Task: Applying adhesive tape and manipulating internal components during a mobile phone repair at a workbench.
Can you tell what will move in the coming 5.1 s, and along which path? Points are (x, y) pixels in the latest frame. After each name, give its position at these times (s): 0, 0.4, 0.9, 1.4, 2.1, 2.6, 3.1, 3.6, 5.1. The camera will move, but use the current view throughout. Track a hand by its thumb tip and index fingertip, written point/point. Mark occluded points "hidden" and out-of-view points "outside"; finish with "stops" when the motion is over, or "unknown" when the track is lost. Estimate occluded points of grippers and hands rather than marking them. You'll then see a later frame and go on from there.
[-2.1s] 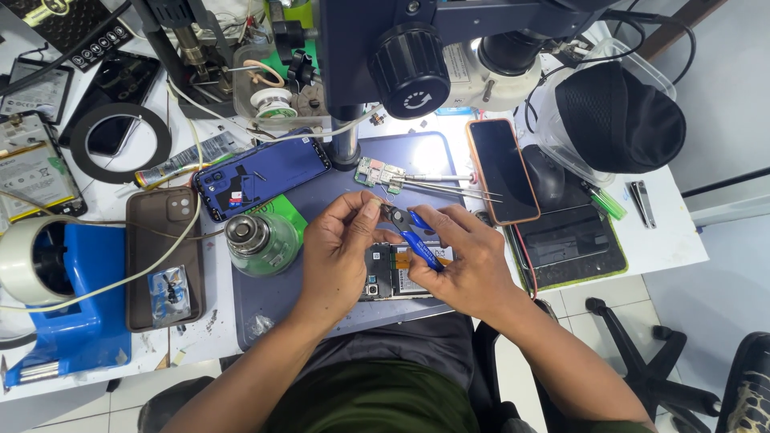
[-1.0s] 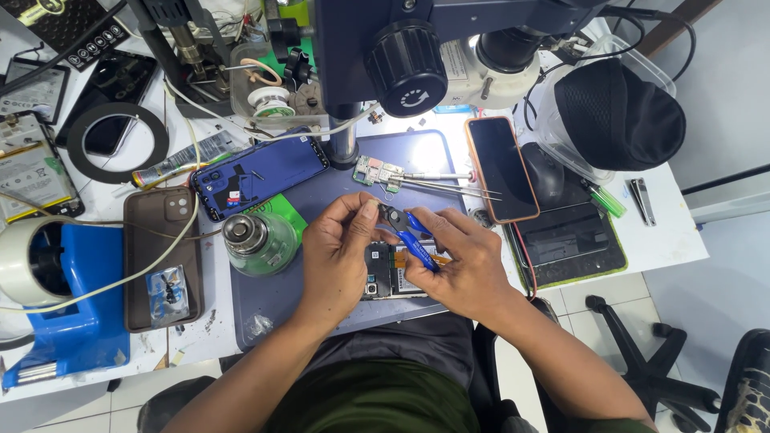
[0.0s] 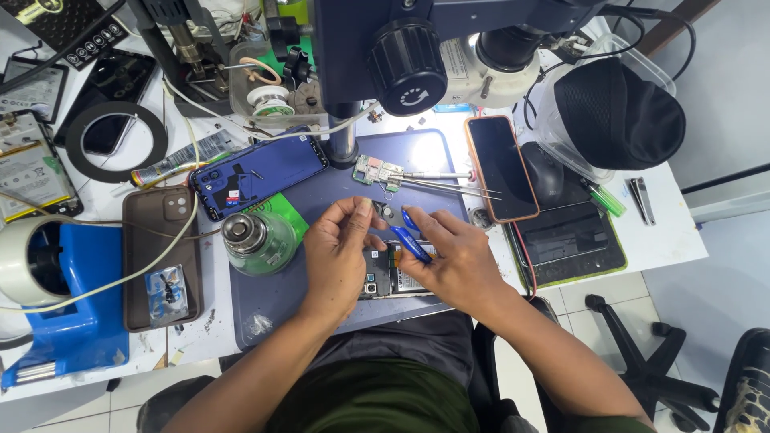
blue-handled flush cutters: (405, 232) (417, 228) (419, 234) (425, 211) (423, 204) stops
long metal tweezers: (445, 188) (445, 188) (445, 188) (445, 188) (443, 174) (487, 159) (446, 192) (438, 195) (402, 252)
left hand: (365, 205)/(377, 208) (362, 222)/(363, 223) (365, 227)/(362, 225) (348, 225)/(361, 209) (336, 238)/(354, 234) (372, 315)/(347, 306) (366, 296)/(349, 294) (364, 292)/(350, 290) (343, 262)/(354, 262)
right hand: (402, 242)/(406, 212) (427, 250)/(400, 203) (435, 257)/(399, 205) (426, 232)/(415, 202) (471, 177)/(466, 178) (467, 186)/(465, 178) (415, 215)/(417, 207) (410, 212)/(409, 203) (382, 259)/(379, 258)

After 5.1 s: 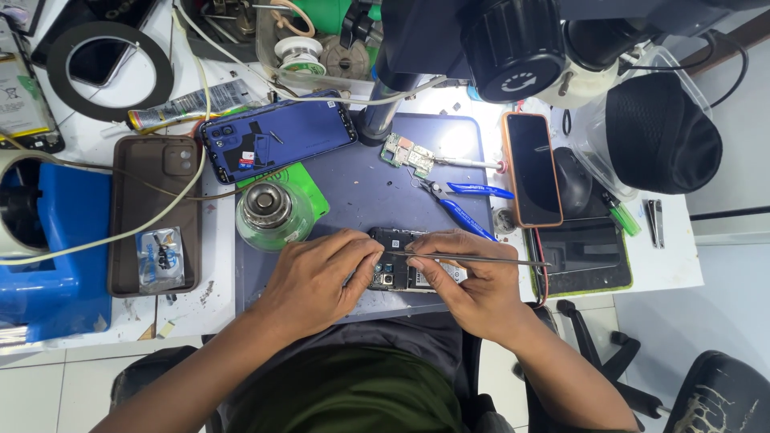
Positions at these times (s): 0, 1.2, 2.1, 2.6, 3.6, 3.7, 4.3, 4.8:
long metal tweezers: (469, 259) (475, 258) (476, 255) (477, 257) (465, 281) (471, 289) (476, 253) (476, 251)
right hand: (419, 255)/(416, 254) (419, 260)/(421, 255) (418, 256)/(422, 251) (419, 259)/(421, 252) (414, 267)/(410, 270) (410, 275)/(405, 277) (419, 255)/(424, 248) (417, 253)/(423, 241)

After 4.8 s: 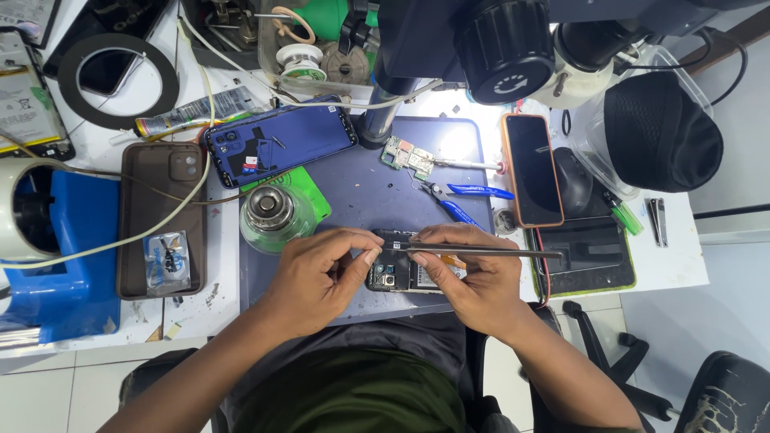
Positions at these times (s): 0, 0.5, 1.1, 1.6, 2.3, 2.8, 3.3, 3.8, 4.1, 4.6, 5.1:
long metal tweezers: (474, 251) (470, 254) (475, 258) (472, 258) (428, 307) (466, 279) (491, 241) (480, 251) (480, 251) (480, 249) (504, 235)
left hand: (367, 249)/(379, 253) (367, 245)/(375, 252) (370, 250)/(378, 257) (370, 250)/(377, 257) (368, 250)/(376, 257) (369, 249)/(376, 256) (370, 242)/(382, 241) (371, 245)/(382, 241) (371, 246)/(382, 242) (371, 245)/(382, 243) (380, 260)/(389, 244)
right hand: (416, 253)/(421, 242) (417, 252)/(420, 241) (419, 250)/(425, 243) (418, 250)/(422, 243) (399, 254)/(407, 251) (432, 257)/(429, 212) (446, 247)/(448, 241) (445, 254)/(457, 242) (442, 257)/(454, 247) (442, 253)/(453, 244) (462, 240)/(474, 233)

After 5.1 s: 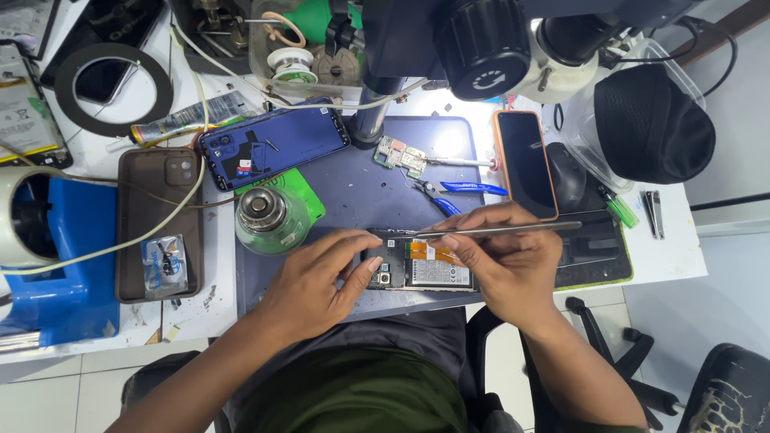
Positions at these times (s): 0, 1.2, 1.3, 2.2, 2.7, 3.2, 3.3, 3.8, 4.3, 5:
long metal tweezers: (493, 230) (470, 249) (470, 249) (528, 210) (514, 210) (505, 212) (505, 212) (525, 206) (511, 203) (488, 198)
left hand: (372, 257)/(382, 242) (367, 249)/(377, 243) (367, 249)/(377, 245) (404, 280)/(379, 228) (401, 292)/(380, 232) (414, 323)/(412, 271) (412, 312)/(406, 278) (387, 282)/(392, 265) (379, 269)/(407, 277) (374, 269)/(393, 267)
right hand: (453, 236)/(464, 228) (430, 254)/(438, 247) (428, 253)/(438, 246) (481, 220)/(493, 211) (485, 221)/(501, 207) (471, 228)/(487, 212) (475, 226)/(488, 211) (489, 224)/(502, 208) (478, 215)/(489, 205) (456, 229)/(460, 204)

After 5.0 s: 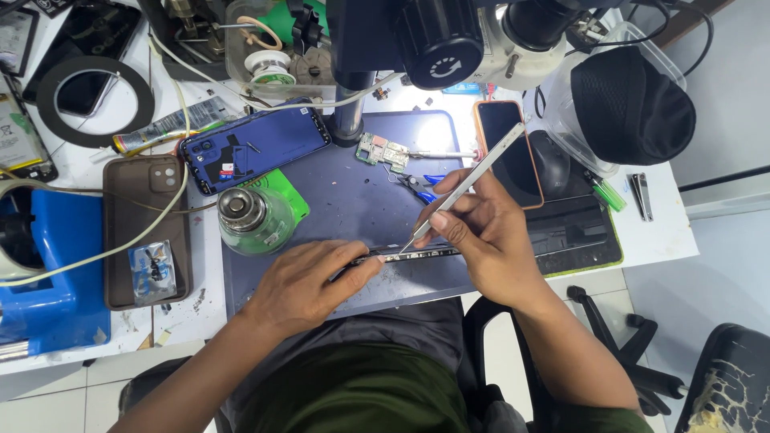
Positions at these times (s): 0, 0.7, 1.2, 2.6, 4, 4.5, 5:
blue-handled flush cutters: (425, 188) (425, 188) (425, 188) (425, 188) (425, 188) (425, 188) (477, 167)
long metal tweezers: (464, 185) (444, 174) (443, 173) (455, 171) (482, 148) (460, 139) (462, 146)
opened phone with orange flex cable: (402, 255) (400, 253) (399, 252) (405, 255) (405, 276) stops
left hand: (360, 262)/(377, 259) (362, 259)/(375, 257) (363, 260)/(374, 257) (363, 271)/(390, 261) (379, 315)/(368, 288) (379, 315)/(376, 275) (382, 317)/(376, 266)
right hand: (435, 218)/(438, 193) (418, 213)/(420, 193) (418, 211)/(420, 193) (433, 201)/(429, 181) (499, 179)/(487, 168) (480, 159)/(485, 147) (458, 198)/(455, 159)

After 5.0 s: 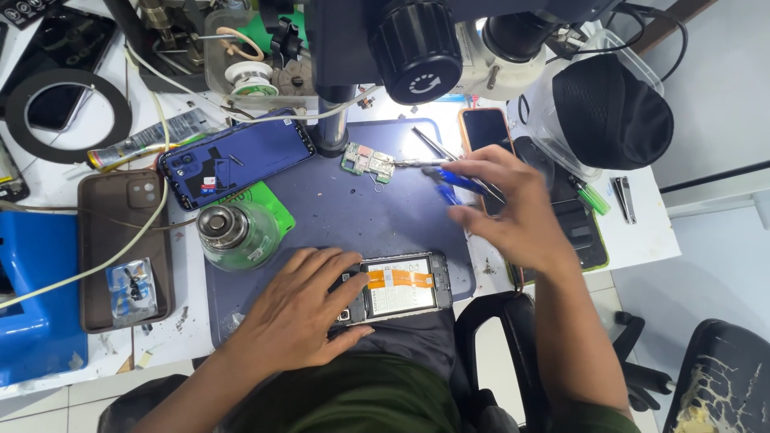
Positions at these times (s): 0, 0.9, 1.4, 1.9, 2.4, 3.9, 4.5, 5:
blue-handled flush cutters: (457, 186) (472, 180) (456, 188) (445, 206) (436, 211) (418, 261) (397, 259) (398, 260)
thin black tape roll: (67, 114) (67, 114) (67, 114) (72, 113) hidden (349, 224) stops
left hand: (372, 329)/(364, 278) (79, 176)/(76, 172) outside (62, 102)/(12, 75) (148, 116)/(87, 94) (352, 243)/(343, 231) (346, 246)/(351, 236) (345, 250)/(350, 238)
right hand: (444, 209)/(440, 169) (491, 203)/(460, 184) (471, 208)/(446, 185) (459, 226)/(444, 192) (442, 234)/(426, 194) (419, 284)/(388, 240) (393, 284)/(384, 228) (390, 286)/(391, 226)

